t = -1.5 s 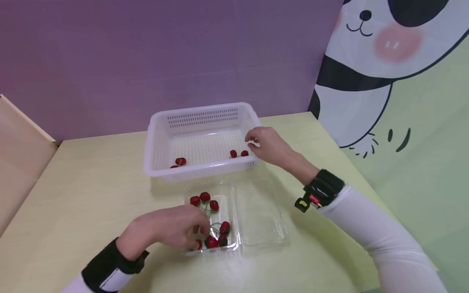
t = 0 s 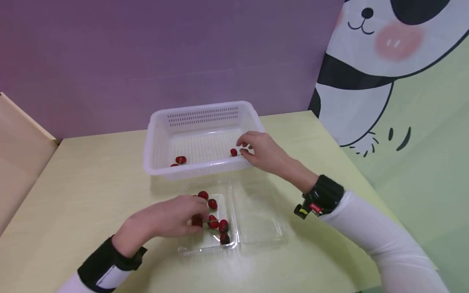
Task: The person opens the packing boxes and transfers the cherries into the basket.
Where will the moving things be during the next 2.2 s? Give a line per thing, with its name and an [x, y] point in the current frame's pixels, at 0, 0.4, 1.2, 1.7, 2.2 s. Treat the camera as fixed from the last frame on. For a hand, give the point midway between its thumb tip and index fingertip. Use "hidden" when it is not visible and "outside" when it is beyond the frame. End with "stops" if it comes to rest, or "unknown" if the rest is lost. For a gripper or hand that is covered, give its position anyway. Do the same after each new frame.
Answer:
pair of red cherries: [205, 221] [205, 212] [197, 184] [186, 160] [177, 149]
left hand: [203, 228] [205, 218] [196, 192] [187, 169] [178, 155]
right hand: [240, 149] [235, 157] [225, 199] [218, 224] [215, 231]

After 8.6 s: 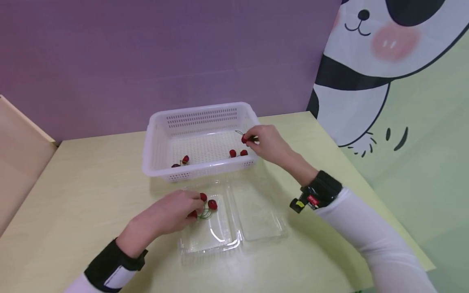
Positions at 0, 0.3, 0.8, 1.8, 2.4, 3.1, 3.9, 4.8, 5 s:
pair of red cherries: [248, 139] [251, 141] [228, 151] stops
pair of red cherries: [193, 213] [193, 213] [194, 214] [195, 213] [203, 207] [199, 194] [185, 162] [168, 154] [167, 156]
left hand: [199, 218] [197, 217] [197, 219] [199, 217] [206, 210] [199, 196] [186, 164] [169, 151] [168, 151]
right hand: [246, 142] [249, 143] [249, 145] [241, 149] [228, 170] [223, 189] [209, 205] stops

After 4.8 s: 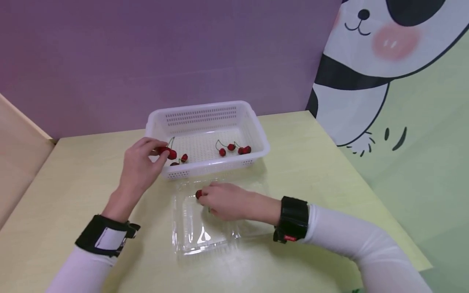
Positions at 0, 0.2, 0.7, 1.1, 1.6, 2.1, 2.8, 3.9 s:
pair of red cherries: [167, 152] [166, 154] [167, 165] stops
pair of red cherries: [202, 195] [202, 195] [203, 193] [204, 193] [203, 194] [204, 198] [214, 168] hidden
left hand: [168, 149] [167, 149] [166, 151] [163, 153] [162, 156] [161, 157] [158, 158] unknown
right hand: [208, 205] [210, 205] [212, 204] [209, 204] [210, 206] [207, 203] [216, 168] unknown

